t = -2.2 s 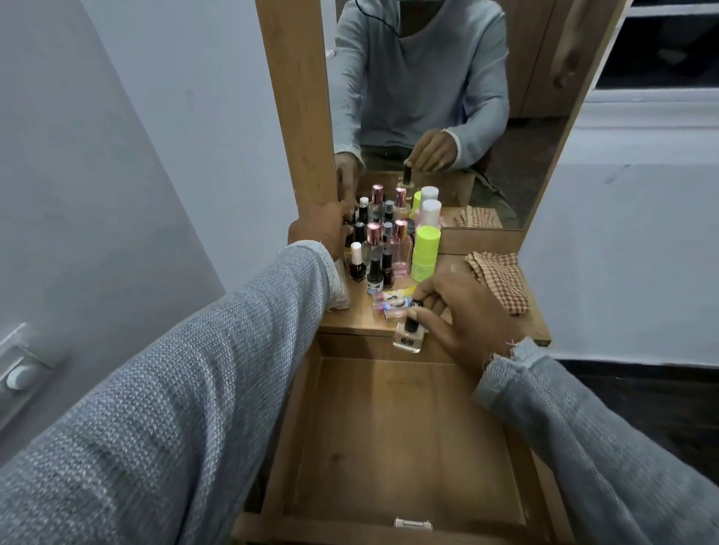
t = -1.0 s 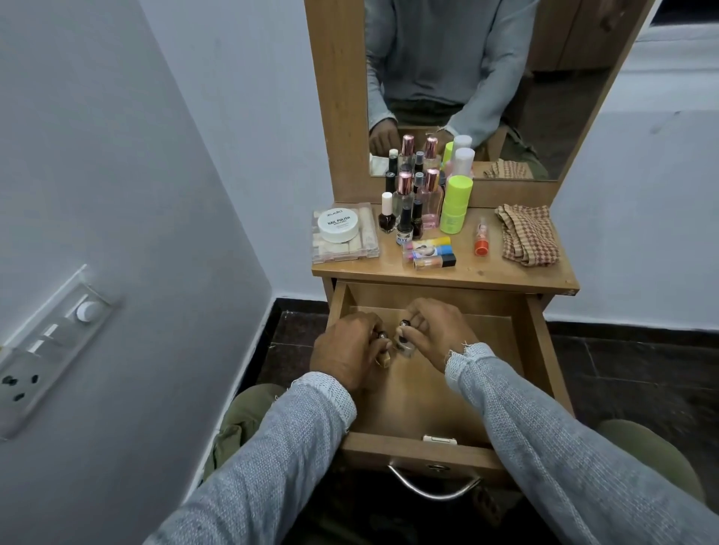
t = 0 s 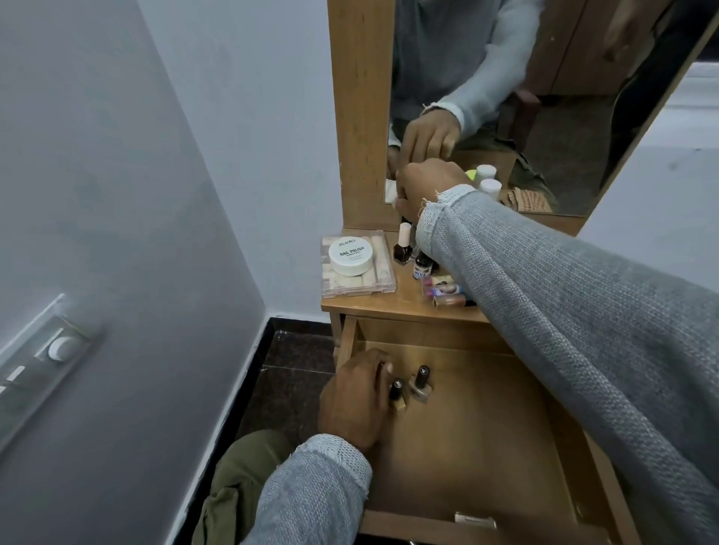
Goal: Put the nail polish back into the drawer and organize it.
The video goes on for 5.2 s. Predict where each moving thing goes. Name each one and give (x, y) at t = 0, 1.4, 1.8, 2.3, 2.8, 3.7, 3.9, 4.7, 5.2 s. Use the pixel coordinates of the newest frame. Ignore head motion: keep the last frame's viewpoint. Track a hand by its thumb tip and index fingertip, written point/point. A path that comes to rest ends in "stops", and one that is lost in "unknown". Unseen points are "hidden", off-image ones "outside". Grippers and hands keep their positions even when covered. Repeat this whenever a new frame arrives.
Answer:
pale nude nail polish with black cap: (421, 384) (421, 384) (421, 384) (412, 384) (384, 373) (366, 347) stops
yellow-beige nail polish with black cap: (397, 396) (397, 399) (403, 400) (402, 400) (379, 390) (364, 361) stops
green nail polish with black cap: hidden (438, 377) (434, 378) (422, 377) (391, 366) (369, 336) stops
left hand: (388, 361)/(394, 363) (390, 386)/(398, 348) (401, 394)/(404, 354) (353, 376)/(364, 337) (344, 368)/(347, 334) (351, 365)/(346, 336) (350, 365)/(347, 335) (345, 353)/(346, 335) (397, 234)/(395, 221)
right hand: (407, 195)/(407, 189) (437, 365)/(435, 360) (444, 383)/(434, 361) (403, 425)/(411, 397) (374, 417)/(377, 379) (357, 372)/(361, 368) (368, 368)/(373, 354) (389, 365)/(388, 353) (450, 199)/(446, 202)

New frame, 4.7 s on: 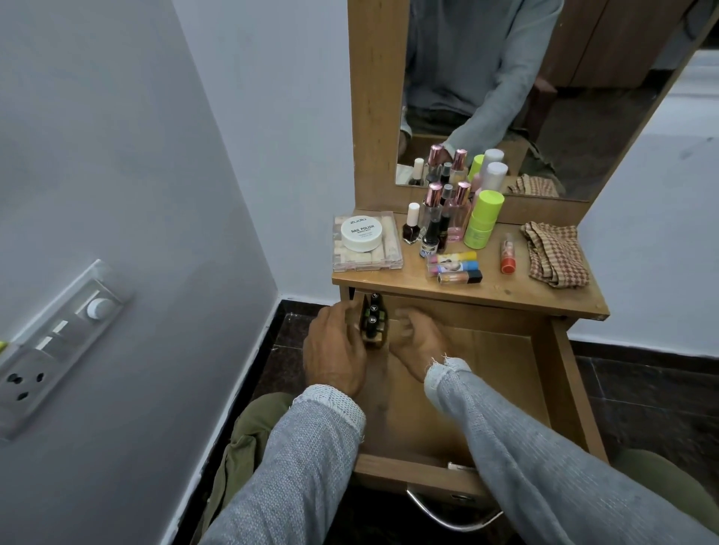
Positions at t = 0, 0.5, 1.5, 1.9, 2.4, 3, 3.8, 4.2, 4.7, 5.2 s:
dark nail polish with white cap: (411, 224) (411, 224) (409, 209) (408, 277) (413, 350) (413, 354) stops
clear labelled nail polish with black cap: (430, 242) (430, 242) (430, 242) (430, 242) (428, 239) (439, 350) (431, 354) stops
dark maroon nail polish with black cap: (443, 235) (443, 235) (443, 235) (443, 235) (443, 235) (443, 235) (443, 235) (441, 236) (456, 262) (457, 364)
left hand: (354, 323)/(355, 306) (406, 211)/(405, 200) (406, 194)/(405, 190) (409, 262)/(408, 262) (413, 340)/(417, 334) (415, 353)/(416, 341) (402, 351)/(411, 343) (405, 352)/(411, 342) (402, 352)/(410, 342) (412, 359)/(409, 346)
right hand: (394, 336)/(394, 325) (456, 178)/(453, 181) (452, 162)/(446, 153) (450, 193)/(444, 198) (434, 222)/(434, 219) (439, 338)/(440, 334) (445, 212)/(455, 213) (446, 216)/(452, 214) (460, 244)/(469, 241) (457, 359)/(462, 353)

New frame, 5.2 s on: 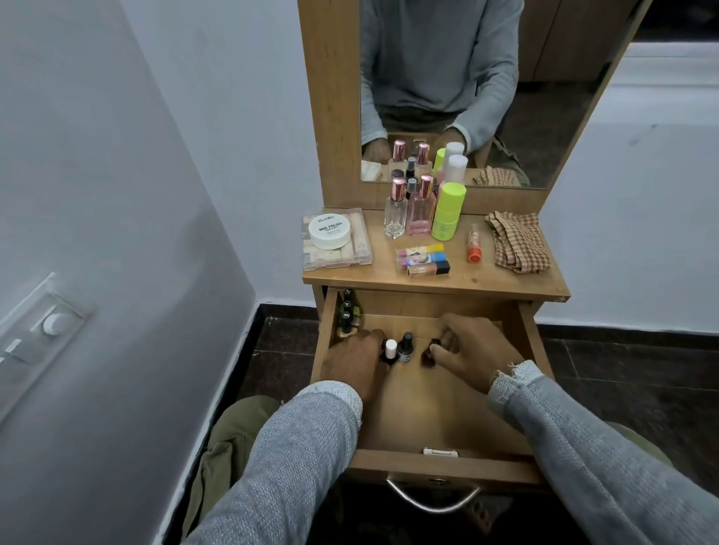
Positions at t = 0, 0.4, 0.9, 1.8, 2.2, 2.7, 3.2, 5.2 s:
dark nail polish with white cap: (390, 353) (390, 353) (391, 352) (398, 365) (388, 361) (390, 362) (384, 357) (366, 316)
clear labelled nail polish with black cap: (406, 348) (406, 348) (406, 348) (415, 367) (405, 367) (404, 374) (394, 373) (368, 332)
dark maroon nail polish with black cap: (430, 354) (396, 380) (386, 370) (383, 359) (375, 360) (379, 357) (377, 348) (367, 302)
left hand: (387, 353)/(384, 340) (373, 354)/(382, 349) (379, 380)/(382, 357) (378, 371)/(388, 348) (368, 363)/(372, 344) (359, 360)/(362, 354) (368, 356)/(368, 352) (369, 359)/(368, 348)
right hand: (429, 349)/(434, 343) (396, 374)/(397, 368) (412, 367)/(410, 350) (399, 386)/(403, 362) (386, 382)/(399, 371) (397, 395)/(396, 374) (389, 390)/(390, 374) (367, 344)/(364, 353)

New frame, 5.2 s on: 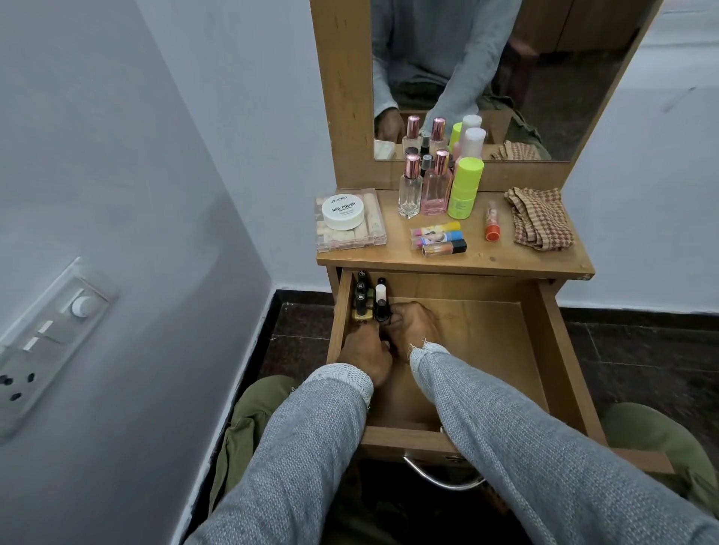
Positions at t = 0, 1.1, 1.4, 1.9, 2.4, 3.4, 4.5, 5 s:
lip balm with blue cap: (439, 237) (439, 237) (439, 237) (438, 238) (423, 238) (431, 367) stops
lip balm with red cap: (492, 222) (492, 222) (492, 222) (490, 222) (491, 225) (442, 350) (430, 357) (430, 357)
lip balm with yellow cap: (437, 229) (437, 229) (437, 229) (437, 229) (437, 229) (437, 229) (440, 238) (452, 228)
left hand: (384, 340)/(383, 329) (406, 301)/(406, 294) (405, 245)/(407, 227) (417, 244)/(409, 232) (397, 242)/(391, 233) (404, 362)/(406, 354) (406, 359)/(414, 348) (404, 359)/(411, 346)
right hand: (383, 325)/(379, 334) (488, 238)/(487, 234) (484, 226)/(500, 214) (481, 228)/(500, 216) (488, 230)/(499, 229) (457, 352)/(454, 344) (471, 230)/(452, 220) (479, 227)/(474, 222)

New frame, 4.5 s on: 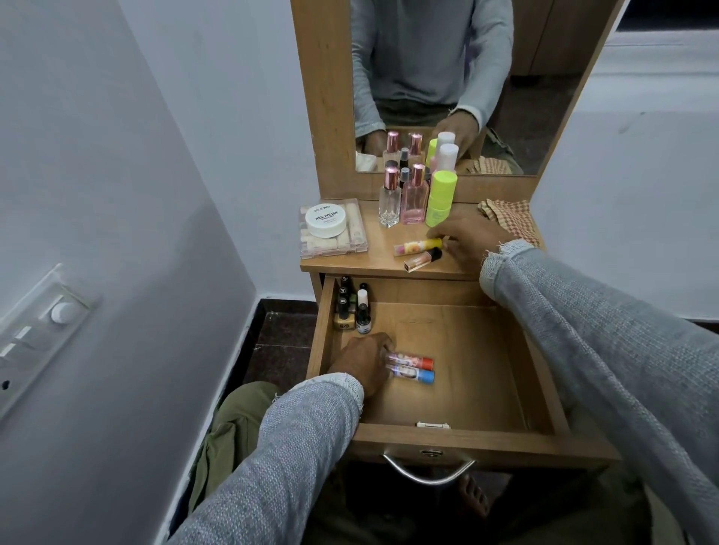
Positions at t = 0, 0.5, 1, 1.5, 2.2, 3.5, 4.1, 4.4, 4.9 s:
lip balm with blue cap: (411, 373) (411, 372) (410, 373) (411, 372) (409, 359) (392, 325) stops
lip balm with red cap: (411, 361) (411, 361) (411, 361) (411, 361) (408, 350) (393, 316) stops
lip balm with yellow cap: (418, 246) (429, 237) (440, 339) (412, 349) (406, 339) (394, 306) stops
left hand: (387, 362)/(394, 352) (385, 362)/(391, 350) (382, 361)/(386, 347) (381, 359)/(384, 348) (386, 359)/(381, 347) (387, 350)/(373, 334) (393, 353)/(381, 334) stops
right hand: (447, 238)/(429, 229) (453, 235)/(449, 231) (464, 344)/(457, 334) (436, 355)/(428, 343) (415, 365)/(408, 328) (409, 338)/(409, 294) (408, 328)/(409, 304) (408, 325)/(413, 300) (409, 330)/(414, 293)

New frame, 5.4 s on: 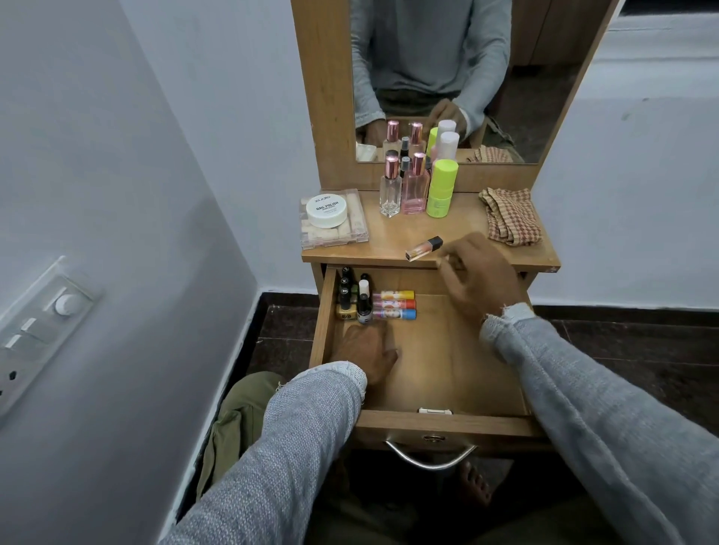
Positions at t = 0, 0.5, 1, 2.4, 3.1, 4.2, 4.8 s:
peach lip gloss with black cap: (424, 249) (420, 275) (403, 330) (395, 323) stops
left hand: (398, 346)/(386, 322) (398, 346)/(386, 326) (395, 346)/(386, 332) (398, 351)/(387, 328) (400, 351)/(388, 327) (394, 338)/(393, 321) (323, 226)/(313, 198)
right hand: (440, 262)/(440, 254) (431, 279)/(426, 267) (416, 330)/(411, 319) (416, 327)/(413, 307) (416, 327)/(410, 305) (413, 318)/(419, 302) (349, 264)/(347, 218)

